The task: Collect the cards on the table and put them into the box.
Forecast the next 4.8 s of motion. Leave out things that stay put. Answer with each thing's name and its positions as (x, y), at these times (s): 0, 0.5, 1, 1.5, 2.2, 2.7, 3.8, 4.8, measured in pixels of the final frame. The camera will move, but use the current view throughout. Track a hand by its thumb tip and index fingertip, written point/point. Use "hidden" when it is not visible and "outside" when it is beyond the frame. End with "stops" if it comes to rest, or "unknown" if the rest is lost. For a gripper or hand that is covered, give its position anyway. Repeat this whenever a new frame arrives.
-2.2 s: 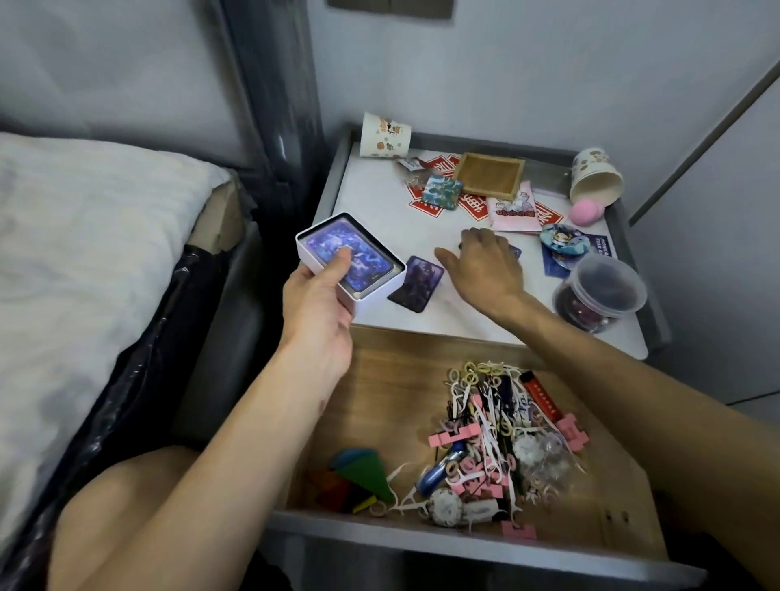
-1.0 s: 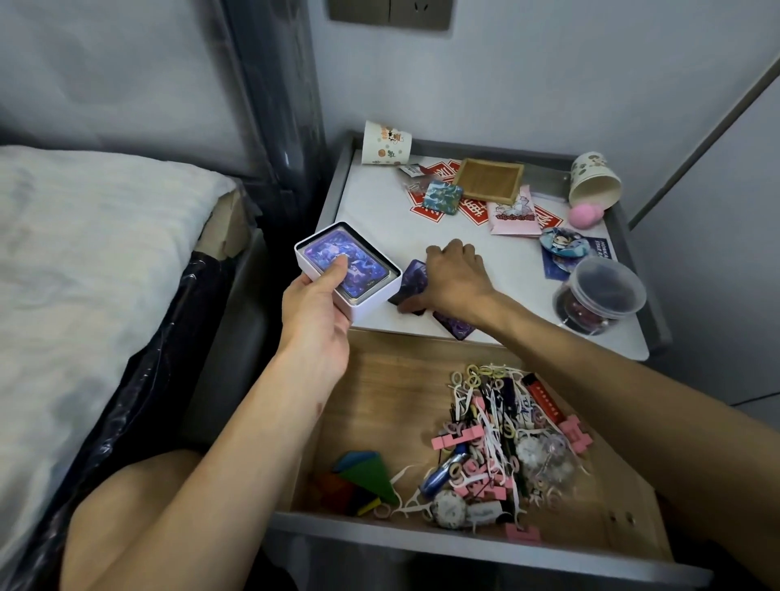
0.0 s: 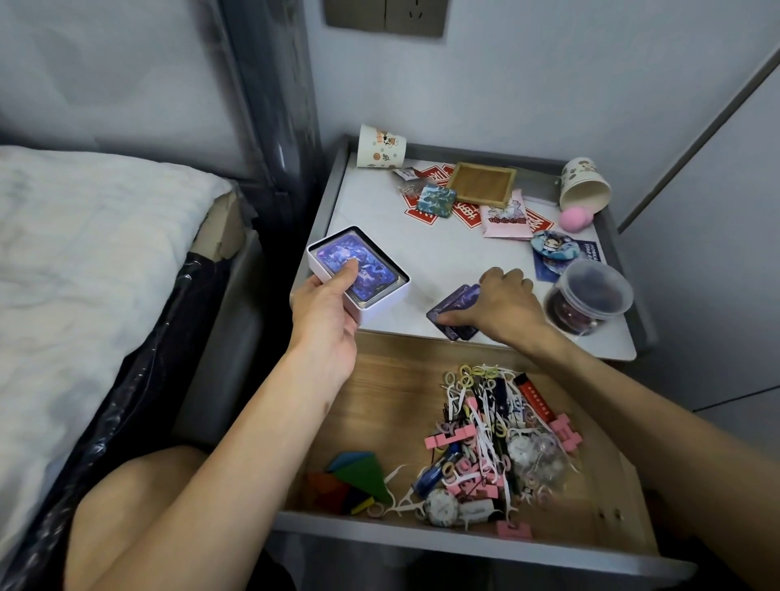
white card tin box: (358, 269) (359, 274) (387, 288) (458, 338) (470, 354) (476, 354) (461, 342) (452, 336)
dark purple picture card: (453, 306) (441, 311) (477, 318) (505, 316) (494, 328) (485, 348) (463, 337) (454, 331)
purple patterned card: (461, 324) (446, 333) (456, 337) (500, 341) (491, 362) hidden hidden hidden
left hand: (361, 265)/(357, 258) (362, 270)/(356, 266) (387, 282)/(377, 278) (466, 334)/(454, 323) (472, 349)/(463, 337) (478, 347)/(468, 335) (459, 327)/(451, 323) (454, 323)/(443, 316)
right hand: (434, 318)/(488, 285) (425, 338)/(466, 287) (472, 324)/(481, 297) (502, 318)/(501, 304) (484, 329)/(490, 310) (479, 334)/(482, 309) (476, 374)/(460, 301) (453, 367)/(446, 304)

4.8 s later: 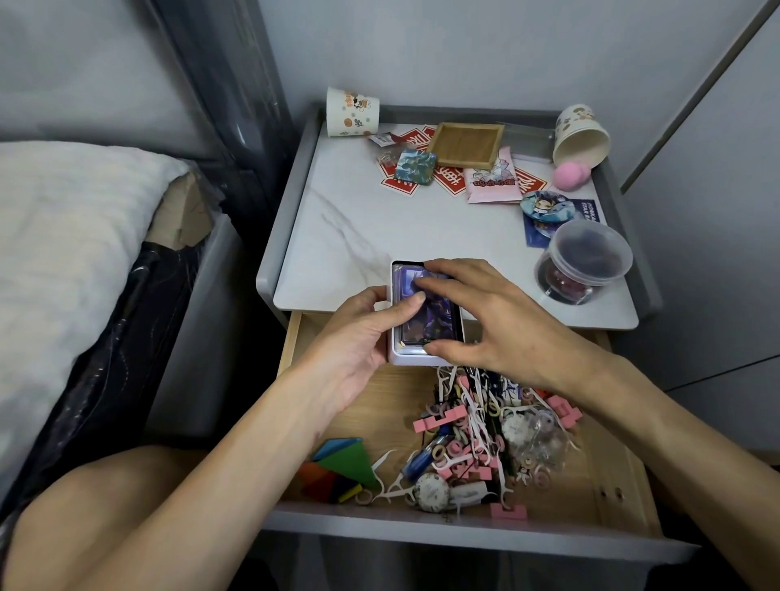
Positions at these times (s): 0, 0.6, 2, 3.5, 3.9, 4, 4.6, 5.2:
white card tin box: (425, 314) (427, 314) (365, 243) (378, 216) (380, 215) (380, 218) (413, 286) (435, 291)
white tin lid with picture: hidden hidden hidden hidden (490, 119) (493, 103) (454, 254) (455, 257)
dark purple picture card: (428, 308) (430, 308) (366, 233) (376, 208) (378, 209) (379, 212) (405, 274) (428, 288)
left hand: (424, 300)/(417, 292) (424, 298)/(421, 292) (361, 229)/(368, 229) (370, 201)/(380, 206) (373, 204)/(382, 208) (373, 206)/(382, 210) (410, 269)/(416, 266) (434, 275)/(434, 267)
right hand: (426, 348)/(419, 279) (425, 348)/(414, 276) (391, 245)/(381, 206) (507, 141)/(504, 141) (507, 124)/(511, 118) (503, 111)/(509, 111) (489, 253)/(459, 248) (441, 264)/(445, 255)

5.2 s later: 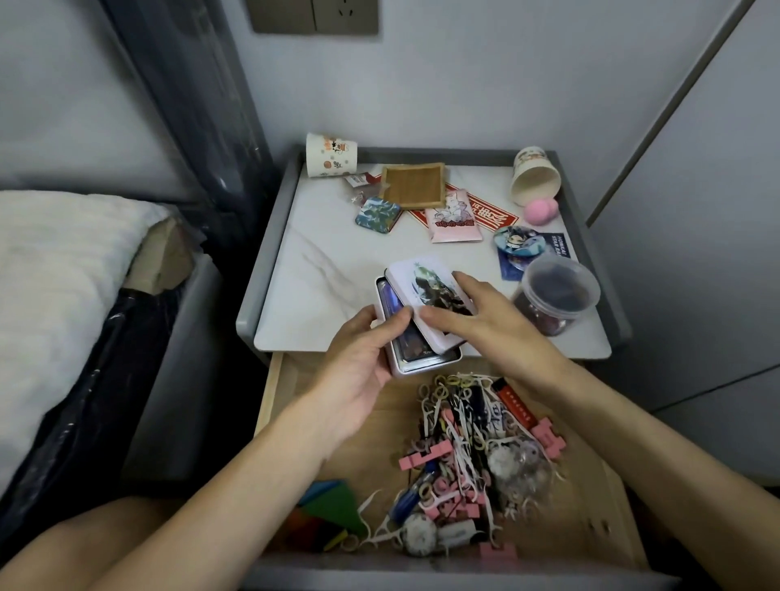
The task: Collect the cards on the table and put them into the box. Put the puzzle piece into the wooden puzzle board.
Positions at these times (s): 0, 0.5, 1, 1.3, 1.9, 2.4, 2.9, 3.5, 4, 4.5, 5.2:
white card tin box: (414, 331) (407, 337) (407, 337) (405, 336) (395, 332) (388, 349) (366, 427) (326, 401) stops
white tin lid with picture: (431, 300) (430, 307) (418, 320) (413, 321) (395, 322) (388, 344) (367, 417) (324, 394) stops
left hand: (412, 317)/(412, 307) (408, 315)/(409, 310) (393, 297)/(410, 309) (405, 315)/(409, 318) (377, 313)/(390, 313) (364, 282)/(353, 336) (300, 386)/(286, 398) (256, 404)/(261, 402) (257, 409)/(260, 404) (313, 312)/(308, 320) (317, 261)/(318, 271)
right hand: (418, 308)/(422, 296) (416, 334)/(433, 326) (398, 341)/(427, 317) (388, 348)/(426, 305) (408, 338)/(410, 339) (414, 343)/(400, 349) (384, 426)/(385, 432) (340, 394)/(345, 398) (331, 405)/(356, 398) (387, 322)/(388, 326) (431, 192)/(434, 198)

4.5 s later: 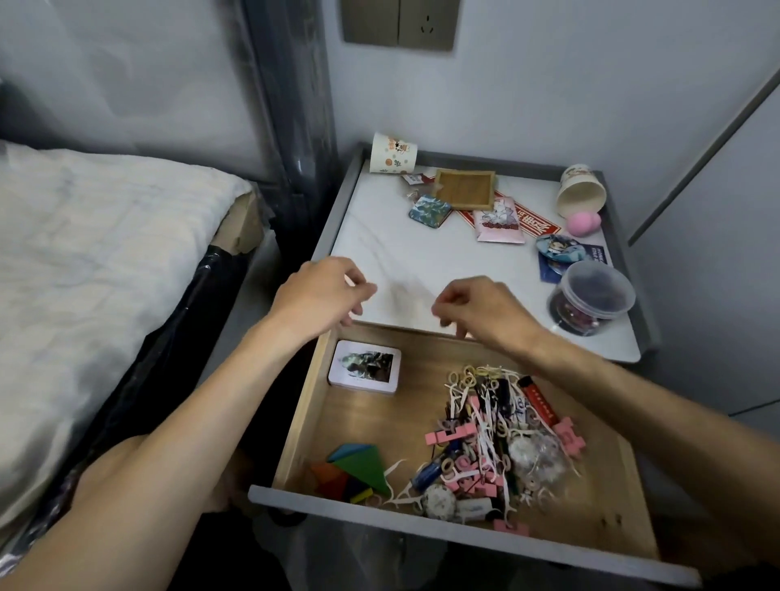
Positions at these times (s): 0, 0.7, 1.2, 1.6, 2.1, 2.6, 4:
square wooden puzzle board: (464, 189) (456, 185) (454, 211) (404, 266) (356, 261) (357, 264) (367, 272)
large green triangle piece: (364, 468) (364, 468) (364, 468) (364, 468) (354, 459) (384, 415) (397, 401)
left hand: (375, 278)/(369, 286) (381, 238)/(380, 247) (391, 248)/(383, 249) (388, 260)/(388, 257) (340, 259)/(340, 255) (338, 263)/(337, 260) (349, 270)/(347, 264)
right hand: (437, 297)/(436, 302) (482, 195)/(483, 200) (481, 222)/(478, 223) (442, 280)/(433, 290) (353, 482)/(339, 421) (376, 436)/(365, 409) (372, 405)/(392, 415)

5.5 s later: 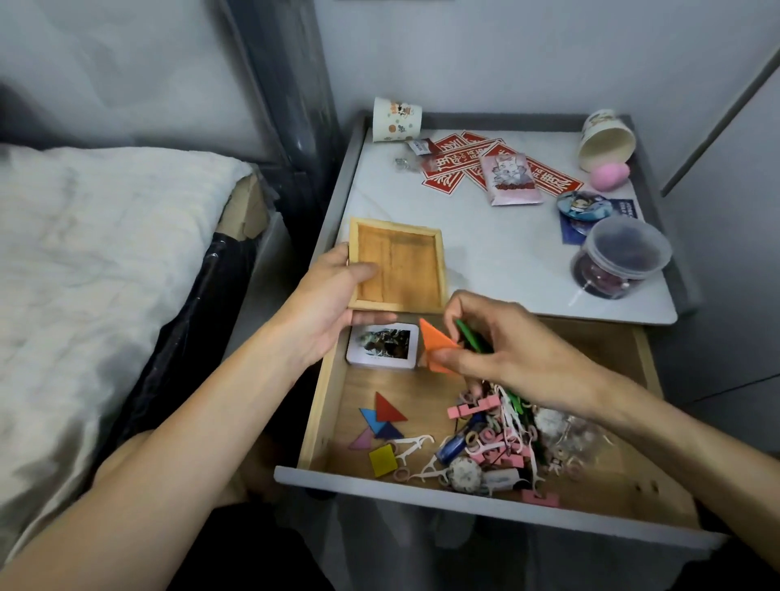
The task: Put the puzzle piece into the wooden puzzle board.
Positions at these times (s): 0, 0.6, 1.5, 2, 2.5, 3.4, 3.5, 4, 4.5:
square wooden puzzle board: (397, 267) (438, 304) (443, 312) (451, 320) (441, 307) (418, 291) (418, 290) (417, 294) (427, 301)
large orange triangle piece: (439, 347) (435, 295) (453, 332) (446, 340) (430, 323) (399, 302) (399, 302) (400, 303) (409, 309)
large green triangle piece: (469, 336) (473, 293) (480, 297) (488, 282) (506, 275) (515, 275) (505, 266) (493, 294) (453, 319)
left hand: (377, 264)/(383, 249) (414, 286)/(422, 290) (433, 335)/(436, 308) (433, 333)/(430, 307) (421, 305)/(413, 294) (409, 304)/(404, 290) (408, 305)/(403, 290) (411, 306)/(403, 291) (422, 313)/(416, 301)
right hand: (434, 354)/(456, 348) (451, 304)/(448, 288) (451, 329)/(449, 309) (452, 306)/(454, 279) (469, 279)/(474, 285) (501, 267)/(474, 270) (497, 261)/(475, 257) (468, 282)/(458, 268) (449, 292)/(429, 287)

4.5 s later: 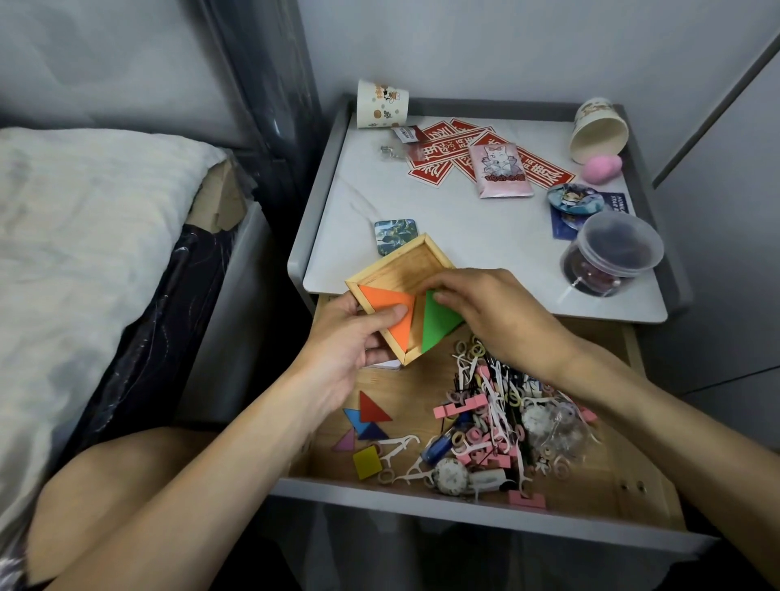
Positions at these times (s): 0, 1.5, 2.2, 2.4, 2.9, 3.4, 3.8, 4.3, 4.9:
square wooden puzzle board: (412, 300) (410, 300) (414, 301) (421, 310) (418, 315) (314, 260) (318, 255) stops
large orange triangle piece: (392, 310) (388, 307) (386, 309) (392, 314) (388, 315) (295, 276) (298, 269) stops
large green triangle piece: (438, 322) (429, 318) (427, 325) (431, 340) (426, 345) (338, 273) stops
yellow square piece: (367, 462) (367, 462) (367, 462) (367, 462) (367, 462) (367, 462) (367, 462) (364, 465) (364, 421)
small dark blue triangle piece: (373, 433) (373, 433) (373, 433) (373, 433) (373, 433) (373, 433) (365, 433) (368, 419) (371, 401)
left hand: (406, 313)/(401, 299) (411, 313)/(406, 293) (416, 329)/(407, 295) (420, 338)/(412, 292) (420, 341)/(408, 298) (330, 279)/(306, 255) (333, 273)/(309, 253) (332, 271)/(307, 252) (335, 277)/(310, 253)
right hand: (434, 291)/(414, 285) (428, 307)/(429, 294) (429, 300)/(426, 293) (423, 314)/(422, 302) (413, 316)/(412, 303) (379, 434)/(367, 428) (378, 424)/(357, 422) (356, 449)/(356, 446) (362, 423)/(359, 414)

